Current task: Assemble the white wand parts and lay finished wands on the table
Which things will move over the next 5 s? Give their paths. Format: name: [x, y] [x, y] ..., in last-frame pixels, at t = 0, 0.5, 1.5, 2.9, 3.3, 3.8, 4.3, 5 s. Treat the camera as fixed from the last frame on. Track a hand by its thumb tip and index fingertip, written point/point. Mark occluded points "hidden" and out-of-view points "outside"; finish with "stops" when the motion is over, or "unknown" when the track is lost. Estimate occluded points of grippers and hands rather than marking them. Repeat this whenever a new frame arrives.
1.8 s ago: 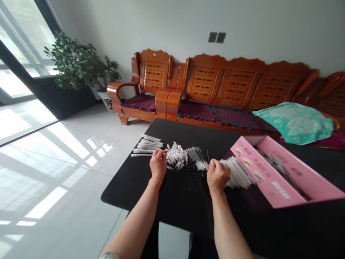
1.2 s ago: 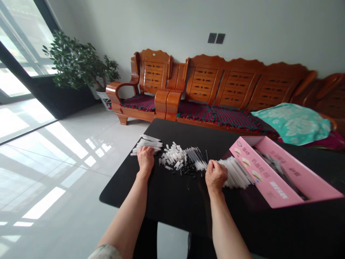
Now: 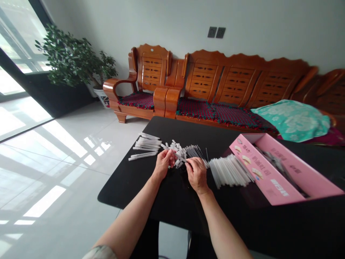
white wand: [176, 155] [176, 156] [175, 156] [175, 156] [175, 156] [165, 151] [174, 155] [174, 155]
left hand: [173, 150]/[176, 153] [173, 150]/[174, 154] [173, 149]/[174, 154] [172, 149]/[173, 154] [173, 149]/[174, 154] [168, 148]/[169, 152] [171, 149]/[172, 153] [179, 154]/[179, 153]
right hand: [188, 163]/[185, 161] [187, 164]/[183, 164] [186, 163]/[183, 164] [185, 164]/[184, 162] [185, 164]/[183, 163] [189, 162]/[188, 163] [188, 162]/[184, 162] [199, 161]/[196, 156]

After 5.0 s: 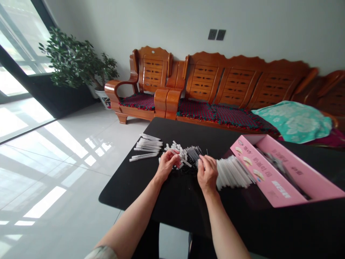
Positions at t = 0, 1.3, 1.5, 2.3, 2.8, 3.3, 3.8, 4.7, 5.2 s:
white wand: [175, 156] [181, 163] [180, 161] [240, 165] hidden hidden hidden hidden hidden
white wand: hidden hidden hidden hidden [145, 150] [145, 151] [156, 151] [177, 155] [177, 155]
left hand: [179, 155]/[180, 154] [179, 155]/[181, 158] [174, 152]/[176, 154] [175, 158]/[176, 156] [166, 154]/[168, 153] [153, 155]/[154, 154] [162, 155]/[164, 154] [175, 151]/[176, 154] [175, 152]/[176, 154]
right hand: [200, 161]/[197, 157] [184, 165]/[180, 171] [185, 165]/[182, 171] [239, 167]/[238, 164] [203, 162]/[201, 156] [202, 162]/[200, 160] [197, 162]/[194, 158] [189, 163]/[185, 161] [189, 163]/[185, 162]

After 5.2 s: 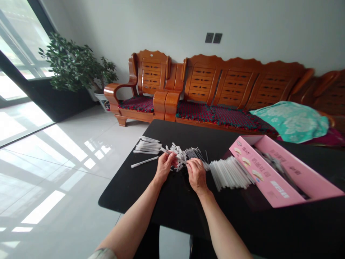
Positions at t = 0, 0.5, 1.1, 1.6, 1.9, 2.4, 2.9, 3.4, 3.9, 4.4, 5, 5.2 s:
white wand: [176, 158] [176, 158] [175, 158] [175, 157] [175, 157] [175, 158] [175, 158] [175, 158] [165, 153] [175, 157] [163, 153] [170, 155]
left hand: [174, 154]/[176, 156] [173, 153]/[174, 157] [174, 153]/[174, 158] [173, 153]/[173, 157] [173, 152]/[173, 157] [173, 152]/[173, 156] [173, 152]/[173, 157] [173, 152]/[173, 157] [168, 151]/[170, 154] [172, 152]/[173, 155] [164, 149]/[164, 151] [174, 153]/[174, 155]
right hand: [189, 165]/[185, 163] [187, 166]/[183, 165] [185, 166]/[182, 167] [185, 166]/[184, 165] [185, 166]/[184, 165] [185, 166]/[183, 165] [184, 166]/[184, 164] [184, 166]/[183, 166] [187, 166]/[186, 167] [188, 165]/[184, 164] [203, 163]/[200, 166] [198, 162]/[197, 161]

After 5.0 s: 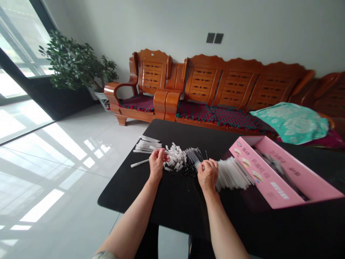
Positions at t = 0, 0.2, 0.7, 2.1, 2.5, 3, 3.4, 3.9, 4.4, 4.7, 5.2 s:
white wand: [163, 153] [170, 155] [177, 159] [176, 161] [186, 167] [224, 161] [233, 168] hidden hidden hidden hidden
white wand: [142, 163] [142, 163] [142, 163] [142, 163] [142, 163] [142, 163] [142, 163] [139, 162] [181, 158] [187, 155] [176, 155]
left hand: [164, 149]/[164, 151] [174, 153]/[174, 155] [179, 156]/[178, 158] [172, 153]/[174, 156] [163, 149]/[166, 152] [171, 156]/[171, 156] [158, 154]/[161, 152] [153, 157]/[154, 157] [181, 161]/[184, 160] [177, 157]/[178, 157] [173, 152]/[174, 156]
right hand: [203, 163]/[200, 166] [198, 163]/[197, 162] [186, 166]/[183, 166] [182, 165]/[181, 171] [186, 166]/[184, 167] [226, 166]/[225, 163] [232, 169]/[234, 166] [216, 163]/[214, 160] [191, 164]/[187, 160] [193, 164]/[190, 161] [189, 165]/[186, 163]

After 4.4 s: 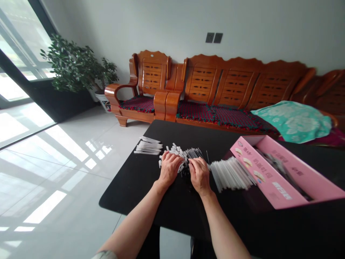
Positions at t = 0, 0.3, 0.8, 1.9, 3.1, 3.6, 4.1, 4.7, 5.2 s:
white wand: [181, 159] [187, 156] [176, 157] [175, 157] [175, 158] [164, 154] [175, 157] [164, 155] [177, 159]
left hand: [182, 161]/[185, 161] [178, 158]/[178, 158] [173, 153]/[175, 156] [174, 154]/[173, 159] [174, 154]/[173, 159] [171, 152]/[170, 158] [173, 154]/[173, 158] [168, 151]/[168, 154] [178, 158]/[179, 155]
right hand: [191, 165]/[188, 160] [194, 164]/[190, 161] [190, 165]/[186, 164] [185, 167]/[185, 167] [186, 167]/[185, 167] [187, 167]/[186, 168] [187, 166]/[184, 166] [207, 164]/[205, 168] [187, 166]/[184, 164]

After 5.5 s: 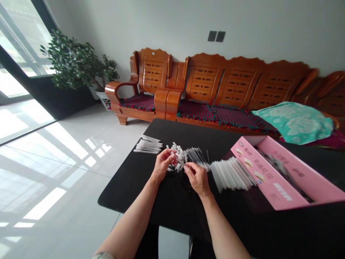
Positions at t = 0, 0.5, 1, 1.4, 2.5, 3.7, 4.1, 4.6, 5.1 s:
white wand: [180, 160] [181, 165] [181, 164] [188, 164] [228, 166] hidden hidden hidden hidden
white wand: hidden [144, 151] [144, 151] [144, 151] [144, 151] [181, 159] [176, 157] stops
left hand: [175, 155]/[176, 153] [177, 157]/[179, 158] [177, 157]/[179, 158] [166, 150]/[167, 152] [158, 152]/[160, 149] [181, 160]/[182, 159] [173, 152]/[175, 156] stops
right hand: [186, 167]/[183, 167] [186, 167]/[182, 172] [186, 166]/[181, 171] [188, 167]/[185, 166] [226, 165]/[225, 162] [191, 164]/[187, 163] [187, 165]/[184, 163] [186, 166]/[182, 167] [186, 166]/[183, 167]

